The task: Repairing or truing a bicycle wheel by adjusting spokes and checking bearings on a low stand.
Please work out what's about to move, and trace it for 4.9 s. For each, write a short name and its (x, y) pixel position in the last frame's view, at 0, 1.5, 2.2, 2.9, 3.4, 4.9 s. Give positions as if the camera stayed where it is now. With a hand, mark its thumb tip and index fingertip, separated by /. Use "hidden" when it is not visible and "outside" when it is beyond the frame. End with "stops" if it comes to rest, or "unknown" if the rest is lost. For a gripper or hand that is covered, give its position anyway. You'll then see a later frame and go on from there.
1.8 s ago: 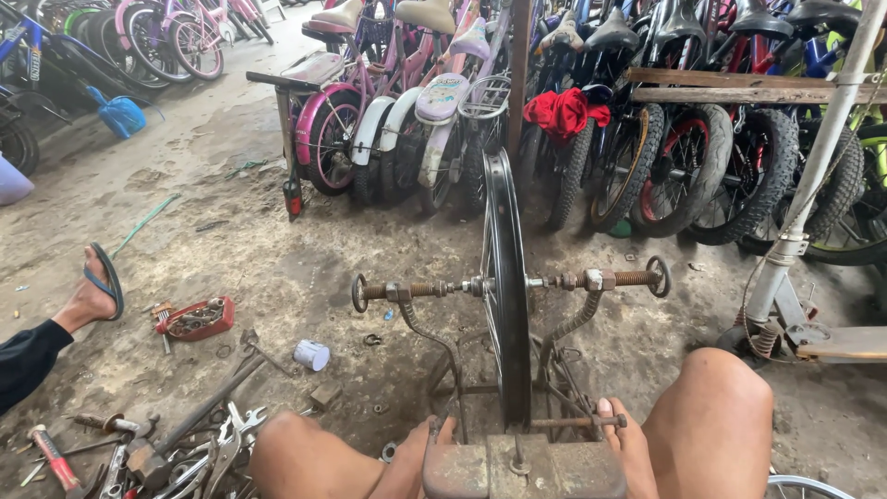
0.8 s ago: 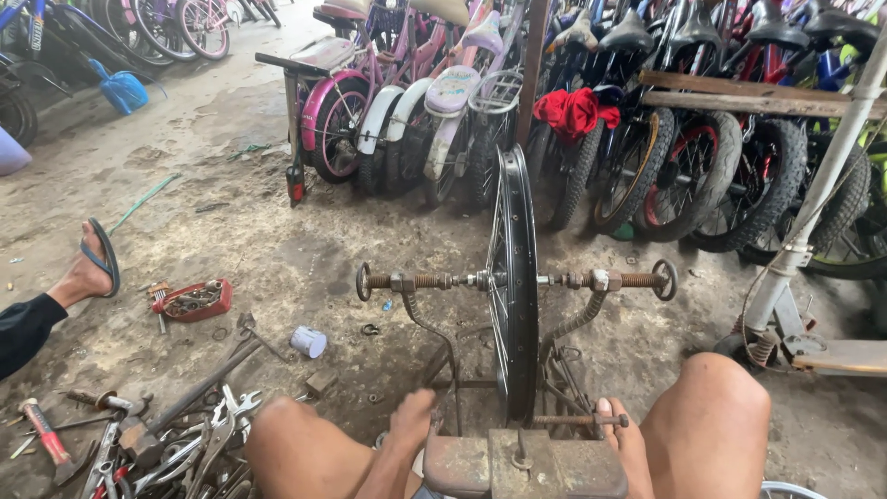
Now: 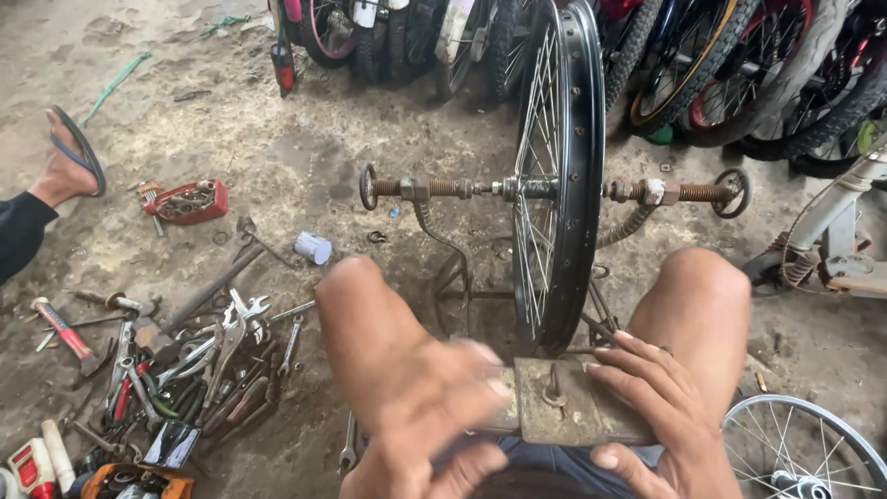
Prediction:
left hand: (503, 455)/(494, 387) (542, 443)/(531, 393) (524, 445)/(513, 380) (506, 443)/(513, 415) (503, 446)/(515, 411) (550, 473)/(554, 440)
right hand: (593, 455)/(600, 368) (575, 490)/(577, 401) (571, 425)/(565, 404) (663, 416)/(653, 403) (731, 484)/(716, 461) (590, 469)/(574, 416)

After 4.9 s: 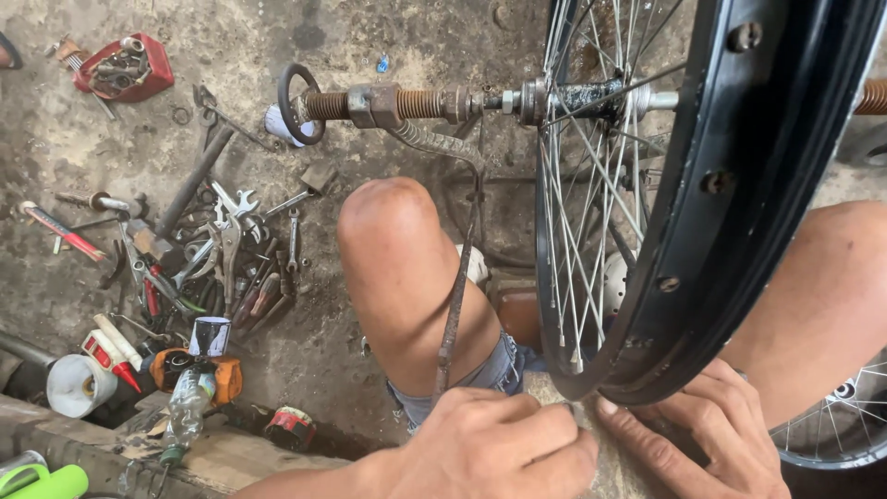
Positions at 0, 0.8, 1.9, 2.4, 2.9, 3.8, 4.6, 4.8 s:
small round metal spoke wrench: hidden hidden hidden hidden (452, 217) hidden (121, 97) (257, 111)
left hand: (566, 478)/(575, 451) (570, 408)/(550, 431) (570, 457)/(545, 455) (505, 469)/(508, 433) (410, 146)/(404, 108) (403, 247)/(393, 220) (174, 104)/(153, 72) (252, 132)/(252, 80)
right hand: (615, 445)/(604, 393) (598, 437)/(607, 399) (632, 451)/(612, 398) (677, 444)/(642, 409) (698, 360)/(685, 390) unknown

